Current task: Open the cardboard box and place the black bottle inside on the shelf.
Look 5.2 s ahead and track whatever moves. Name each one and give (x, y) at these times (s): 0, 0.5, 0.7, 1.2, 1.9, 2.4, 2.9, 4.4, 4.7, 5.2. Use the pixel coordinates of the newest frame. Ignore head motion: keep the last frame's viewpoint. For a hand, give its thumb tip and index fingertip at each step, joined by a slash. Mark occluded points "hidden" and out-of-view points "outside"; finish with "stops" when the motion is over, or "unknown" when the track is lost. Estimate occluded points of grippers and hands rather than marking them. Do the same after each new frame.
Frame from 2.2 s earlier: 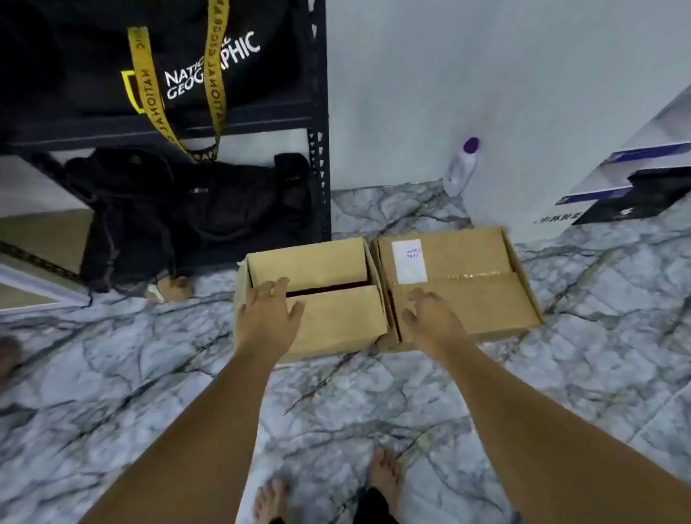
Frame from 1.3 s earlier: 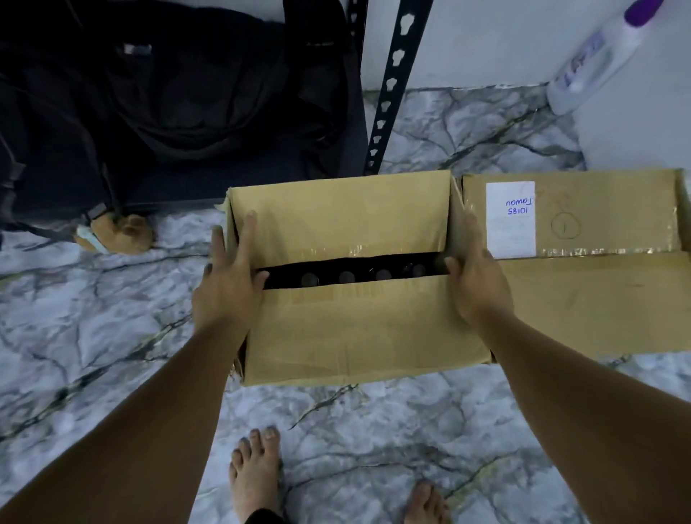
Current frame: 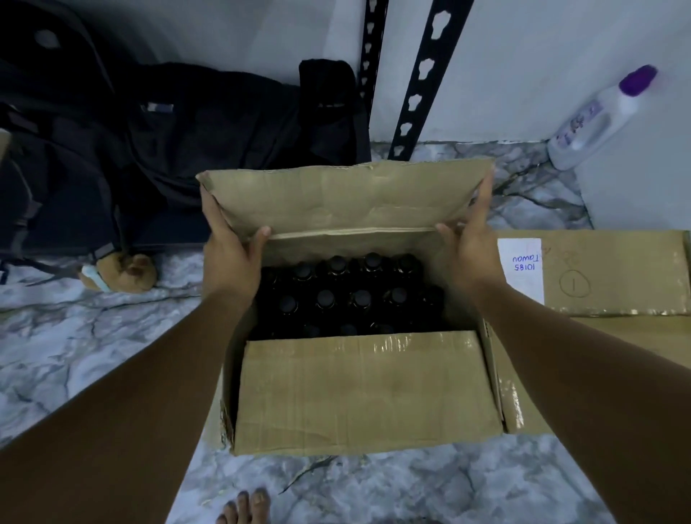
cardboard box of bottles: (354, 319) (354, 315) (356, 334) (356, 345) (354, 373) (356, 365) (355, 406) (366, 513) (362, 464) (361, 462)
left hand: (265, 225)/(202, 180) (271, 245)/(209, 216) (281, 292)/(240, 257) (270, 348)/(268, 353) (269, 459)/(270, 462) (252, 376)/(255, 307) (261, 502)/(288, 424) (265, 444)/(249, 384) (243, 314)/(190, 279) (259, 370)/(239, 326)
right hand: (437, 224)/(491, 171) (429, 249)/(476, 201) (424, 297)/(439, 265) (447, 340)/(453, 341) (461, 486)/(457, 445) (459, 363)/(461, 300) (486, 393)/(478, 324) (512, 411)/(490, 374) (495, 314)/(508, 263) (463, 361)/(470, 323)

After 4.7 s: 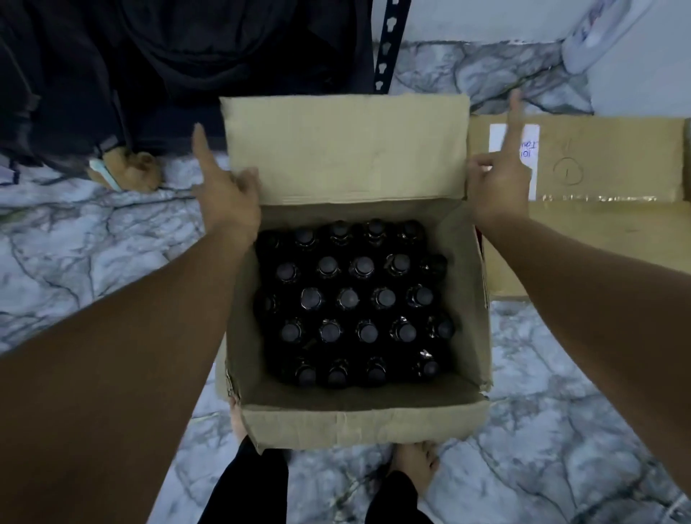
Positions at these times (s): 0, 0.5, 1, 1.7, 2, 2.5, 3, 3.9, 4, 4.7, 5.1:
cardboard box of bottles: (356, 303) (356, 305) (351, 302) (357, 481) outside outside outside outside outside outside outside
black soda bottle: (375, 232) (375, 232) (375, 232) (375, 232) (375, 232) (375, 232) (375, 232) (375, 232) (375, 232) (375, 232) outside
black soda bottle: (410, 233) (410, 233) (410, 233) (410, 233) (410, 233) (410, 233) (410, 233) (410, 233) (410, 233) (410, 233) outside
left hand: (247, 166)/(195, 128) (263, 222)/(244, 184) (234, 323)/(230, 261) (247, 445)/(283, 391) outside/(322, 488) outside outside outside outside outside outside
right hand: (483, 166)/(499, 115) (451, 218)/(459, 186) (481, 322)/(473, 269) outside outside outside outside outside outside outside outside

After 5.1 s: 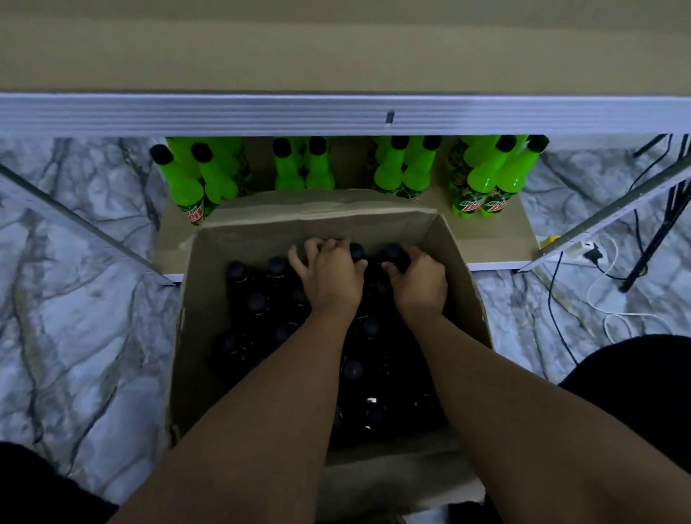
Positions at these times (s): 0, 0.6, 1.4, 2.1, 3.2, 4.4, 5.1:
black soda bottle: (355, 257) (356, 254) (411, 195) outside outside outside outside
black soda bottle: (392, 257) (395, 253) (504, 196) outside outside outside outside
left hand: (363, 258)/(349, 248) (368, 251)/(353, 242) (511, 9)/(475, 19) unknown
right hand: (385, 261)/(400, 247) (387, 251)/(396, 246) (614, 33)/(662, 15) unknown

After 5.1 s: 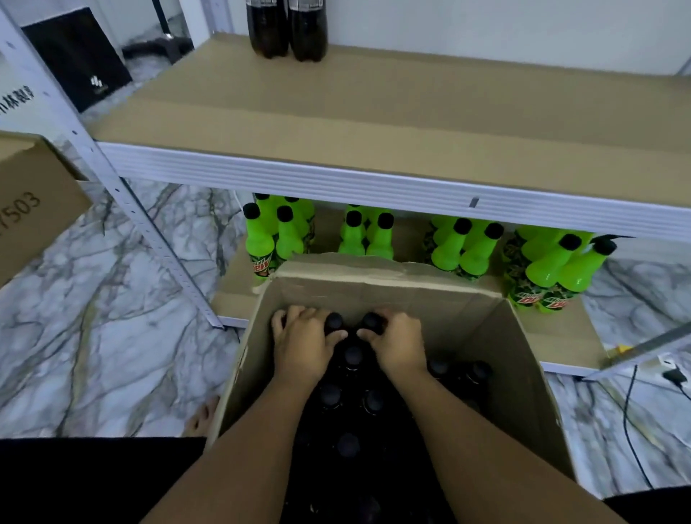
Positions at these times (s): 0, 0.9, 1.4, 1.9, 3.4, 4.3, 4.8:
black soda bottle: (334, 327) (350, 234) (382, 103) (394, 87) (406, 8) stops
black soda bottle: (373, 327) (404, 234) (464, 70) (449, 55) (448, 5) stops
left hand: (345, 325)/(329, 317) (376, 127)/(369, 133) outside outside (396, 152)/(400, 118) (323, 367)/(309, 342) (320, 361)/(312, 350)
right hand: (359, 330)/(370, 316) (428, 131)/(439, 122) outside outside (423, 147)/(432, 121) (341, 373)/(350, 341) (343, 362)/(351, 336)

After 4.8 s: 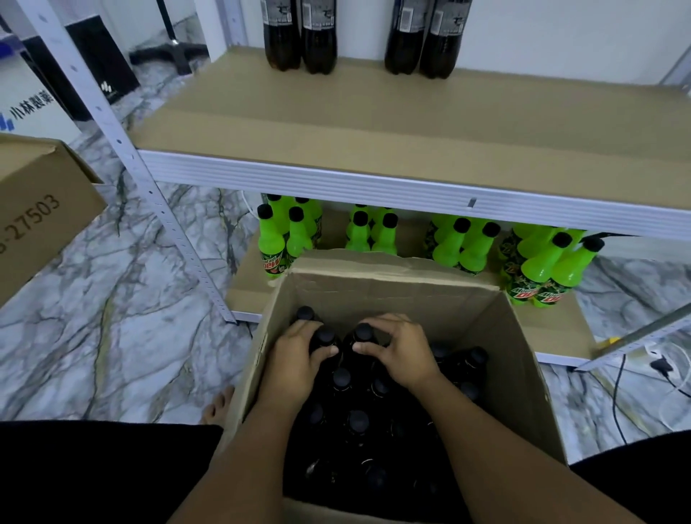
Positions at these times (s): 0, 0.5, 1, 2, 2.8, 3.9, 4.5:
black soda bottle: (325, 344) (335, 271) (327, 96) (347, 30) (344, 12) (335, 15) (335, 15)
black soda bottle: (363, 340) (380, 274) (396, 108) (390, 40) (387, 18) (381, 21) (381, 21)
left hand: (332, 348)/(325, 338) (344, 229)/(335, 220) outside outside outside (409, 364)/(408, 337) (409, 353)/(405, 333)
right hand: (354, 348)/(361, 325) (375, 231)/(384, 220) outside outside outside (431, 359)/(445, 335) (430, 355)/(440, 338)

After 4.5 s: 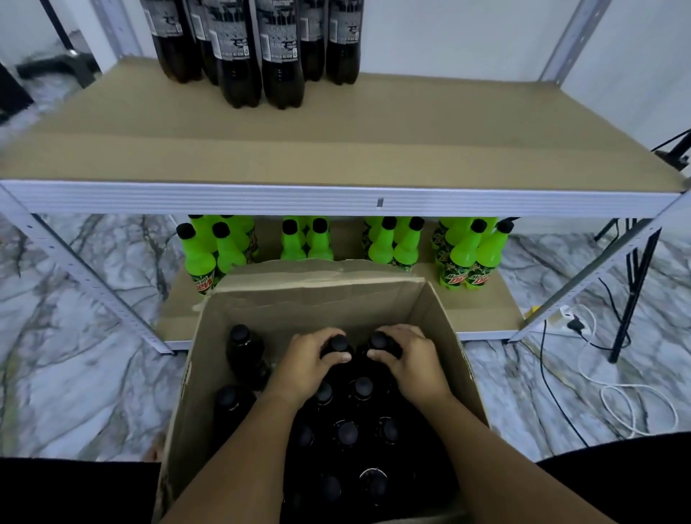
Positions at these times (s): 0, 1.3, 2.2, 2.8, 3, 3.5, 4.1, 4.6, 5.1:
black soda bottle: (338, 351) (421, 83) (417, 48) (412, 36) (413, 24) stops
black soda bottle: (380, 348) (483, 97) (455, 48) (452, 34) (455, 28) stops
black soda bottle: (323, 395) hidden hidden hidden hidden hidden (319, 395) (321, 393) (330, 315)
black soda bottle: (363, 391) hidden hidden hidden hidden hidden (363, 392) (363, 391) (384, 313)
left hand: (349, 355)/(344, 336) outside outside outside outside (364, 200)/(368, 180) (328, 405)/(328, 375) (329, 383)/(329, 365) (346, 243)/(345, 236)
right hand: (369, 354)/(377, 335) outside outside outside outside (411, 189)/(416, 174) (355, 403)/(356, 370) (354, 387)/(358, 365) (380, 253)/(385, 239)

